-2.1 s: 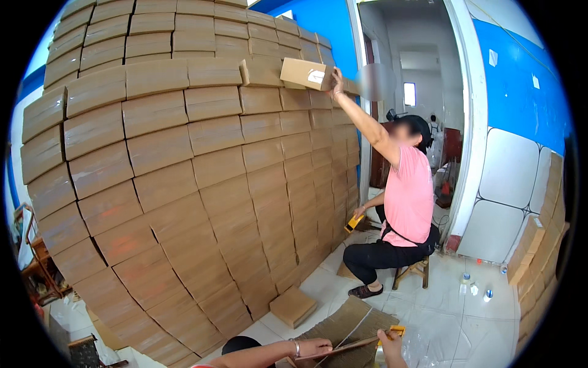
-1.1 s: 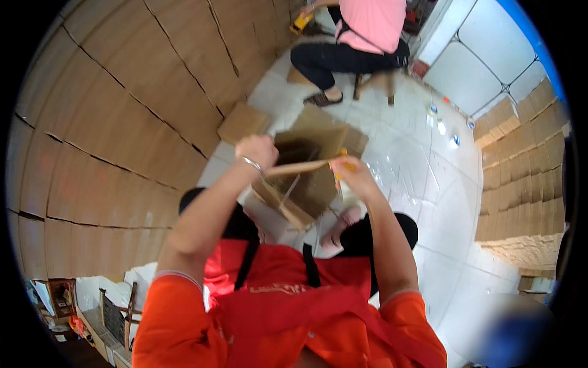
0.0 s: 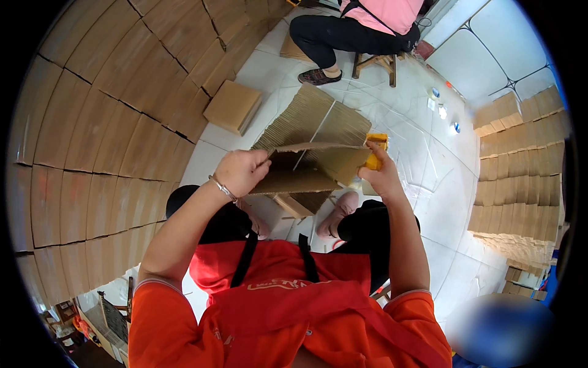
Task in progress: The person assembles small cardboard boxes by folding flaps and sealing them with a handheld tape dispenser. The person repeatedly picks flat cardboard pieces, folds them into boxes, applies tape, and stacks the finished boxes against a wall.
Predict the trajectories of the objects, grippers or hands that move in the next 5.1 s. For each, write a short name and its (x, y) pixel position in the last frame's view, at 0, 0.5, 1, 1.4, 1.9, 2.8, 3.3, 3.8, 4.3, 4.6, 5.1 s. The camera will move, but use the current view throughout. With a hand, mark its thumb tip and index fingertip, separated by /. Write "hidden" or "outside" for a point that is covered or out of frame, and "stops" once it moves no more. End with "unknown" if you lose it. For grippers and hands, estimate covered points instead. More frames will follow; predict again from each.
small brown cardboard box: (311, 167) (306, 144) (311, 166) (320, 173) (320, 160) (314, 145) (310, 141) (295, 143) (278, 145) (278, 145) (304, 159)
yellow handheld tape dispenser: (374, 156) (357, 137) (359, 160) (355, 169) (351, 181) (363, 153) (386, 122) (338, 145) (345, 147) (310, 135) (298, 131)
left hand: (271, 166)/(260, 168) (244, 114)/(239, 99) (250, 119)/(240, 120) (262, 165)/(265, 126) (295, 150)/(278, 115) (291, 141)/(293, 113) (290, 139)/(295, 116) (288, 132)/(289, 113) (310, 131)/(313, 131) (265, 111)/(267, 113) (286, 142)/(281, 140)
right hand: (358, 166)/(362, 149) (322, 160)/(334, 143) (323, 173)/(333, 154) (306, 170)/(333, 159) (356, 150)/(343, 157) (336, 152)/(356, 150) (386, 137)/(399, 119) (354, 158)/(350, 138) (363, 163)/(357, 135) (323, 140)/(319, 125) (300, 131)/(304, 126)

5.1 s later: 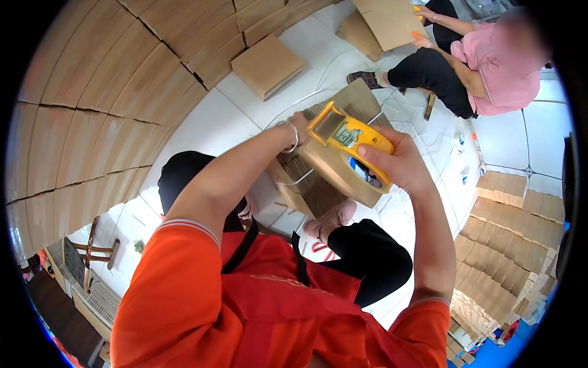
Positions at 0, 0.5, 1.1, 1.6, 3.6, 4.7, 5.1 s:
small brown cardboard box: (335, 167) (355, 167) (392, 172) (370, 158) hidden hidden hidden
yellow handheld tape dispenser: (352, 145) (353, 143) (404, 204) (413, 221) hidden (393, 178) (399, 186)
left hand: (312, 129)/(306, 124) (314, 164)/(345, 112) (315, 160)/(358, 115) (346, 197)/(382, 190) unknown
right hand: (359, 151)/(358, 139) (358, 150)/(357, 142) (409, 218)/(405, 196) (413, 228)/(411, 212) (366, 139)/(370, 136) (397, 180)/(394, 175) (402, 185)/(398, 181)

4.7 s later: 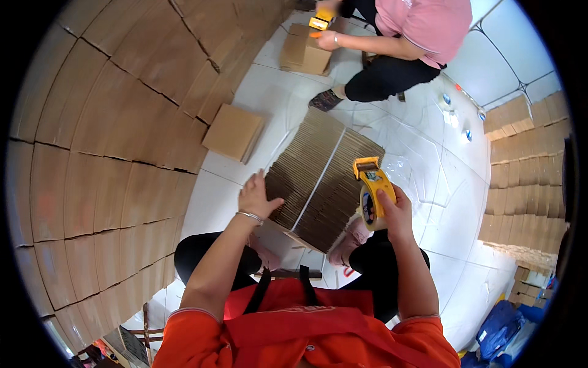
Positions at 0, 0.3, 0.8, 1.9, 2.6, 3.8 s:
yellow handheld tape dispenser: (373, 191) (380, 197) (390, 203) (375, 188) (362, 210) (319, 209)
left hand: (281, 201)/(259, 170) (287, 212)/(278, 184) (313, 220)/(296, 205) (276, 197)/(276, 198) (257, 242)/(247, 217) (215, 264)/(216, 246)
right hand: (380, 190)/(379, 184) (385, 194)/(384, 188) (396, 197)/(392, 191) (375, 198)/(383, 186) (360, 221)/(369, 195) (349, 267)/(347, 242)

